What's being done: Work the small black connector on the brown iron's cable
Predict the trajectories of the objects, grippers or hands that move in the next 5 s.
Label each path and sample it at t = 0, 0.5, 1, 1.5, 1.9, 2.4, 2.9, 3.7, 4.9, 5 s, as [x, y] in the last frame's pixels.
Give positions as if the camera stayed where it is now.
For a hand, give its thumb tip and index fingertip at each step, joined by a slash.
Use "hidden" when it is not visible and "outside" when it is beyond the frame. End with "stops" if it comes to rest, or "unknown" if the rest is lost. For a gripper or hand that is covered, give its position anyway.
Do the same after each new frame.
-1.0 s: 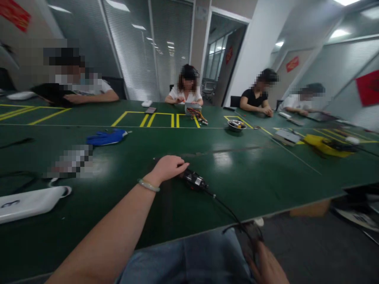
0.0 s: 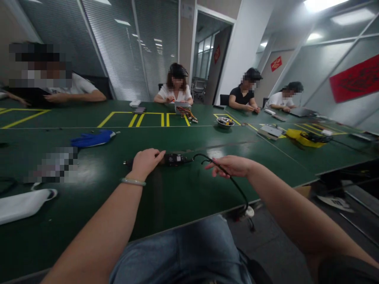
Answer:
brown and black iron with cable: [157, 160] [159, 156] [159, 159] [160, 162] [159, 167] [162, 162] [162, 163] [161, 164] [155, 168] [154, 168]
left hand: [166, 152]/[159, 159] [180, 161]/[181, 150] [178, 162]/[181, 151] [184, 167]/[183, 161] [184, 174]/[187, 167] [184, 166]/[187, 166] [184, 169]/[188, 166] [184, 171]/[187, 167] [182, 169]/[181, 160] [181, 170]/[181, 160]
right hand: [212, 157]/[208, 169] [185, 153]/[188, 160] [196, 154]/[198, 162] [195, 152]/[194, 159] [192, 174]/[193, 179] [193, 180]/[198, 186] [194, 158]/[195, 163] [189, 168]/[191, 170] [197, 167]/[196, 171] [197, 169]/[197, 170]

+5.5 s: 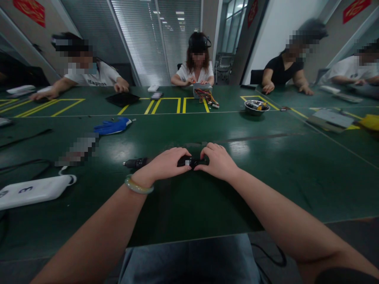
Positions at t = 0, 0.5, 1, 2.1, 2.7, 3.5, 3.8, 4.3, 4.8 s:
left hand: [190, 168]/[191, 158] [191, 168]/[191, 159] [189, 168]/[191, 158] [193, 168]/[200, 162] stops
right hand: [196, 169]/[203, 159] [199, 164]/[199, 161] [202, 163]/[201, 161] [200, 165]/[204, 158] [200, 165]/[202, 158] [200, 163]/[201, 161] [201, 164]/[203, 163] [214, 154]/[225, 159] [211, 158]/[215, 163]

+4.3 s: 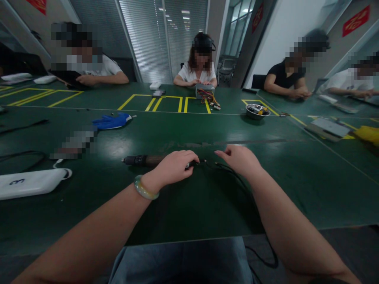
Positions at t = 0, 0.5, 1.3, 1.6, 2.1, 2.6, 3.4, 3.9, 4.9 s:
right hand: [214, 155]/[224, 161] [211, 160]/[214, 164] [206, 167]/[207, 172] [205, 167]/[206, 168] [201, 168]/[202, 168] [202, 167]/[203, 167] [203, 166]/[204, 167] [202, 165]/[203, 167] [201, 161]/[201, 162]

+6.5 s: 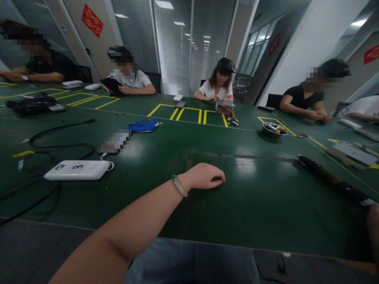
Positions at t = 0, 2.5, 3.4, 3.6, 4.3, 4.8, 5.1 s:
brown and black iron with cable: hidden hidden [204, 151] [200, 153] [202, 154] [193, 155] [189, 156]
left hand: [222, 182]/[225, 183] [224, 180]/[227, 180] [213, 154]/[217, 147] [208, 153]/[208, 144] [213, 157]/[210, 149] [205, 151]/[199, 153] [195, 153]/[194, 153]

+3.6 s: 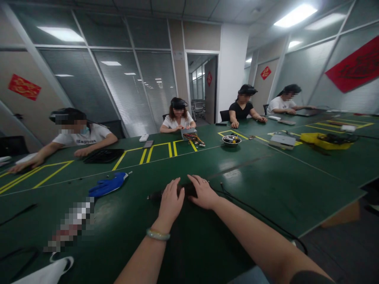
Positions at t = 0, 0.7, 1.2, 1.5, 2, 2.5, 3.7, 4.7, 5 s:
brown and black iron with cable: [176, 192] [178, 191] [171, 196] [167, 199] [167, 203] stops
left hand: [183, 189]/[181, 179] [189, 190]/[185, 182] [180, 187]/[176, 191] [173, 193]/[172, 193] [186, 197]/[185, 195] [193, 212]/[195, 203] [194, 204]/[194, 199] stops
right hand: [190, 197]/[189, 177] [219, 190]/[225, 190] [219, 178]/[221, 179] [214, 175]/[216, 176] [207, 196]/[207, 195] [209, 216]/[209, 213] [216, 175]/[220, 175] [204, 196]/[203, 195] [204, 192]/[202, 193]

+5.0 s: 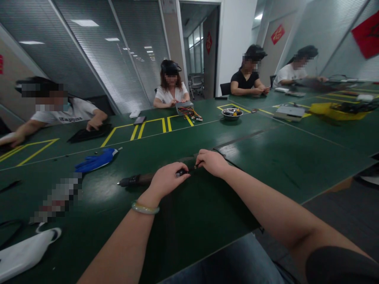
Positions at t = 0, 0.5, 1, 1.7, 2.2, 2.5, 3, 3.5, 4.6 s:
right hand: [199, 165]/[197, 166] [198, 166]/[195, 161] [215, 155]/[226, 160] [201, 156]/[200, 158] [195, 169]/[195, 169] [195, 171]/[195, 171] [195, 170]/[196, 173] [195, 171]/[195, 172] [192, 169]/[192, 170]

